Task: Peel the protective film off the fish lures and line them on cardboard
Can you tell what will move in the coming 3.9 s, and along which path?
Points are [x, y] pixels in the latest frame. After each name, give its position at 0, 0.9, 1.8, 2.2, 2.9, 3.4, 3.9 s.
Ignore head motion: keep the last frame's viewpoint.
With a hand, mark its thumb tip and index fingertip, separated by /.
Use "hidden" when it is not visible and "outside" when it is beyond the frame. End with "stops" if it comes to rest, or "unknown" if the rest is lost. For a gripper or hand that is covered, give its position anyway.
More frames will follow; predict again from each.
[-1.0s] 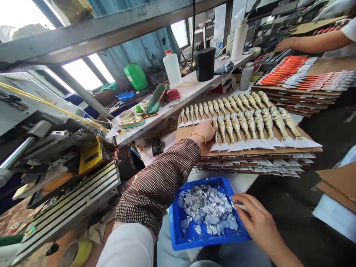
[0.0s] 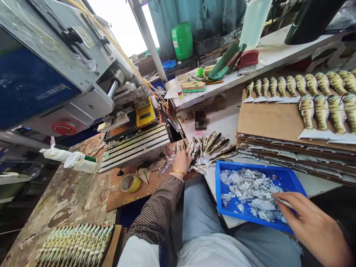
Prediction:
striped fish lure with white tail: hidden [188, 149] [253, 216] [246, 211] [247, 212] [250, 214] [252, 216]
small metal blade tool: [284, 202] [291, 203] [271, 211] [277, 208] hidden hidden hidden
scrap of silver protective film: hidden hidden hidden hidden [250, 217] [250, 222] [252, 225]
left hand: [191, 158]/[188, 156] [187, 153]/[188, 150] [258, 229]/[251, 217] [251, 212]/[253, 211] [253, 209]/[260, 211] [256, 216]/[260, 220] [257, 218]/[260, 224]
right hand: [280, 201]/[274, 199] [276, 199]/[276, 197] [258, 208]/[257, 199] [271, 208]/[266, 201] [260, 213]/[259, 223] [263, 218]/[264, 233] [264, 219]/[266, 236]

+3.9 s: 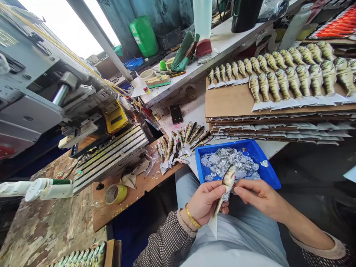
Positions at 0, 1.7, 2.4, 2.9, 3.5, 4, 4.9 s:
striped fish lure with white tail: [225, 189] [189, 171] [187, 167] [189, 167] [191, 168] [186, 165] [188, 168]
scrap of silver protective film: [226, 196] [190, 178] [188, 173] [190, 173] [193, 173] [191, 170] [193, 170]
left hand: [227, 189]/[232, 193] [187, 171]/[195, 175] [184, 166]/[194, 170] [186, 167]/[195, 171] [187, 166]/[194, 164] [180, 164]/[186, 158] [182, 166]/[185, 166]

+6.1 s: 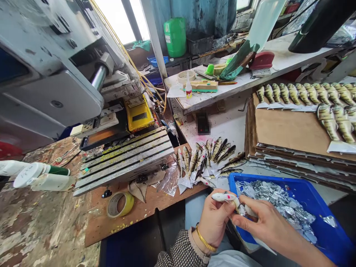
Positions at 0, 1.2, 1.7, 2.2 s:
striped fish lure with white tail: [234, 201] [240, 202] [259, 210] [280, 192]
small metal blade tool: [250, 211] [272, 221] [331, 233] outside
scrap of silver protective film: [241, 210] [254, 215] [269, 228] [336, 215]
left hand: [236, 203]/[232, 199] [240, 201]/[237, 197] [262, 208]/[255, 202] [282, 182]/[269, 179]
right hand: [228, 213]/[243, 219] [257, 223]/[259, 214] [284, 237]/[272, 235] [351, 227]/[343, 224]

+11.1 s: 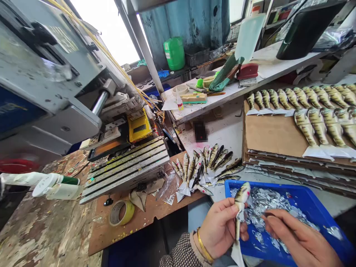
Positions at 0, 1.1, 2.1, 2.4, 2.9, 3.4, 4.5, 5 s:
striped fish lure with white tail: [240, 209] [241, 212] [242, 216] [240, 213] [240, 209] [241, 210] [243, 217] [242, 215]
scrap of silver protective film: [241, 215] [244, 221] [244, 224] [243, 222] [243, 218] [244, 219] [248, 222] [248, 225]
left hand: [239, 209]/[242, 209] [242, 212]/[246, 215] [245, 216]/[246, 220] [243, 213]/[245, 218] [243, 210]/[245, 213] [244, 210]/[245, 213] [243, 214]/[240, 209] [243, 215]/[241, 210]

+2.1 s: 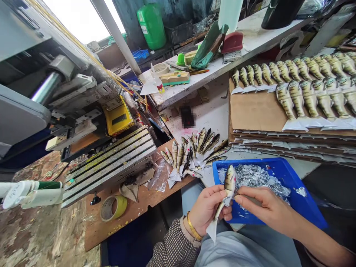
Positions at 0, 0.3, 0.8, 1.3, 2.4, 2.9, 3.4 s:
small metal blade tool: hidden hidden [238, 200] [239, 202] [242, 202] [244, 200] [245, 199]
left hand: [230, 193]/[231, 196] [228, 191]/[230, 194] [228, 188]/[230, 190] [229, 188]/[230, 190] [228, 192]/[226, 187] [228, 192]/[226, 188] [227, 187]/[225, 182]
right hand: [236, 197]/[241, 211] [232, 198]/[240, 213] [228, 202]/[238, 210] [229, 202]/[238, 208] [224, 203]/[243, 211] [225, 205]/[244, 213] [236, 200]/[237, 194]

